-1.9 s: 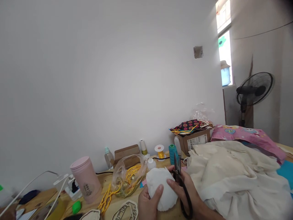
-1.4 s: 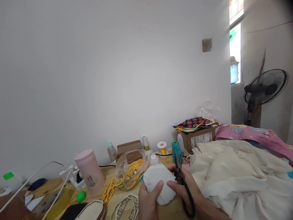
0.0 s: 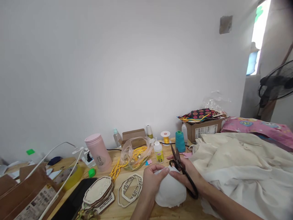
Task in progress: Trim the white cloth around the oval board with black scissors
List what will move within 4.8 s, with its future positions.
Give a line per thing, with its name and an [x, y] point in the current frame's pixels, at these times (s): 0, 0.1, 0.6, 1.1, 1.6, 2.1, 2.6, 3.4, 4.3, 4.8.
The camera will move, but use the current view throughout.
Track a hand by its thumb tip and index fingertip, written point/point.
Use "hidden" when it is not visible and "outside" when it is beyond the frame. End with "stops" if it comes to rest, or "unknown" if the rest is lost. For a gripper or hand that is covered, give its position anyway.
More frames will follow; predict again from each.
oval board with white cloth: [170, 188] [171, 184] [170, 182] [170, 185] [171, 190] [168, 182] [175, 181] [169, 181] [171, 185] [172, 188]
left hand: [169, 168]/[165, 170] [165, 164]/[165, 165] [165, 164]/[167, 165] [166, 164]/[169, 168] [172, 171]/[167, 172] [164, 163]/[163, 165] [166, 165]/[168, 163] [161, 163]/[164, 170] [167, 167]/[163, 173] [169, 169]/[166, 176]
right hand: [170, 172]/[168, 159] [172, 168]/[170, 155] [171, 169]/[170, 156] [172, 172]/[168, 157] [170, 176]/[166, 160] [171, 173]/[168, 157] [173, 167]/[170, 153] [171, 174]/[166, 157] stops

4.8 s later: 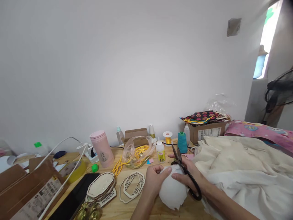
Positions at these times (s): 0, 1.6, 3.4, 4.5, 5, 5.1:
black scissors: [184, 169] [183, 168] [188, 175] stops
oval board with white cloth: [173, 187] [172, 183] [170, 176] stops
left hand: [171, 168]/[168, 175] [170, 168]/[168, 172] [171, 173]/[171, 173] [173, 176]/[173, 176] [172, 176]/[172, 170] [173, 175]/[173, 172]
right hand: [172, 175]/[168, 156] [173, 174]/[168, 155] [186, 181]/[178, 178] [186, 183]/[179, 180] [186, 183]/[179, 179] [185, 183]/[178, 178]

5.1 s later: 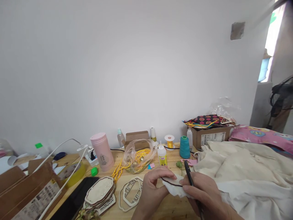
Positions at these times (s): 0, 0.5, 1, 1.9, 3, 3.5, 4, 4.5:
black scissors: [192, 185] [192, 188] [193, 186] [198, 177] [195, 171] [180, 178] [183, 181] [183, 178]
oval board with white cloth: [175, 185] [173, 181] [174, 182] [177, 181] [169, 174] [147, 159] [160, 165] [158, 164]
left hand: [176, 183]/[176, 180] [176, 181]/[175, 182] [169, 173]/[168, 181] [167, 167]/[176, 174] [170, 171]/[167, 158] [148, 161]/[139, 151] [162, 166]/[153, 154] [162, 165]/[151, 154]
right hand: [190, 193]/[182, 187] [182, 181]/[181, 179] [178, 179]/[177, 168] [181, 172]/[181, 160] [179, 167]/[180, 157] [171, 186]/[170, 171] [171, 182]/[169, 170] [172, 177]/[169, 180]

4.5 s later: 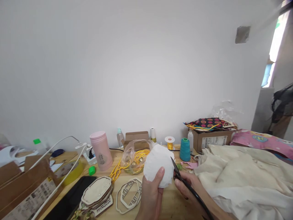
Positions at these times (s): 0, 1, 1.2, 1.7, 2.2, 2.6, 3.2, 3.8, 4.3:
left hand: [162, 167]/[152, 155] [161, 166]/[152, 155] [162, 166]/[152, 155] [159, 165]/[150, 154] [161, 166]/[154, 155] [163, 167]/[158, 157] [158, 164]/[151, 153] [161, 165]/[156, 159] [162, 167]/[158, 161]
right hand: [173, 181]/[169, 183] [174, 179]/[179, 184] [174, 178]/[179, 186] [179, 182]/[174, 185] [173, 182]/[174, 183] [174, 179]/[177, 182] [176, 182]/[176, 185] [173, 179]/[175, 186] [173, 178]/[179, 185]

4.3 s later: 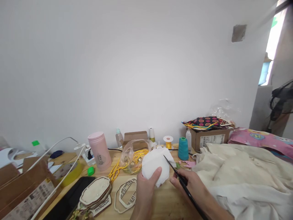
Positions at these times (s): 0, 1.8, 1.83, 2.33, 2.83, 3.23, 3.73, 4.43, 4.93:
black scissors: [182, 181] [180, 179] [180, 179] [182, 177] [183, 176] [184, 175] [190, 173] [178, 179] [178, 182]
oval board with white cloth: [156, 167] [153, 166] [154, 166] [160, 170] [156, 168] [155, 171] [166, 167] [153, 169] [153, 169]
left hand: [159, 166]/[155, 160] [156, 164]/[152, 159] [157, 165]/[153, 160] [163, 169]/[161, 166] [158, 167]/[155, 160] [160, 169]/[157, 165] [157, 166]/[155, 151] [158, 166]/[152, 153] [157, 165]/[150, 154]

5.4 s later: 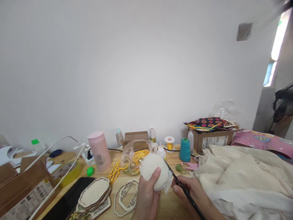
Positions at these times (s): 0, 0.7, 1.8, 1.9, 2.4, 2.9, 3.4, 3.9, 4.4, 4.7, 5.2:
black scissors: [181, 186] [180, 185] [182, 186] [181, 185] [183, 184] [182, 182] [180, 184] [182, 181] [184, 180] stops
oval board with white cloth: [154, 172] [153, 172] [157, 173] [156, 172] [161, 174] [159, 173] [154, 169] [157, 170] stops
left hand: [159, 167]/[151, 156] [157, 166]/[151, 155] [161, 168]/[154, 156] [161, 168]/[153, 156] [164, 170]/[154, 156] [163, 170]/[154, 156] [155, 166]/[152, 157] [160, 167]/[153, 155] [163, 169]/[157, 157] stops
right hand: [170, 185]/[177, 194] [172, 190]/[173, 190] [170, 187]/[180, 193] [170, 188]/[178, 192] [172, 185]/[178, 189] [174, 180]/[179, 189] [179, 175]/[169, 187] [177, 181]/[172, 189] [177, 177]/[172, 187] [176, 178]/[172, 186] [175, 179]/[177, 189]

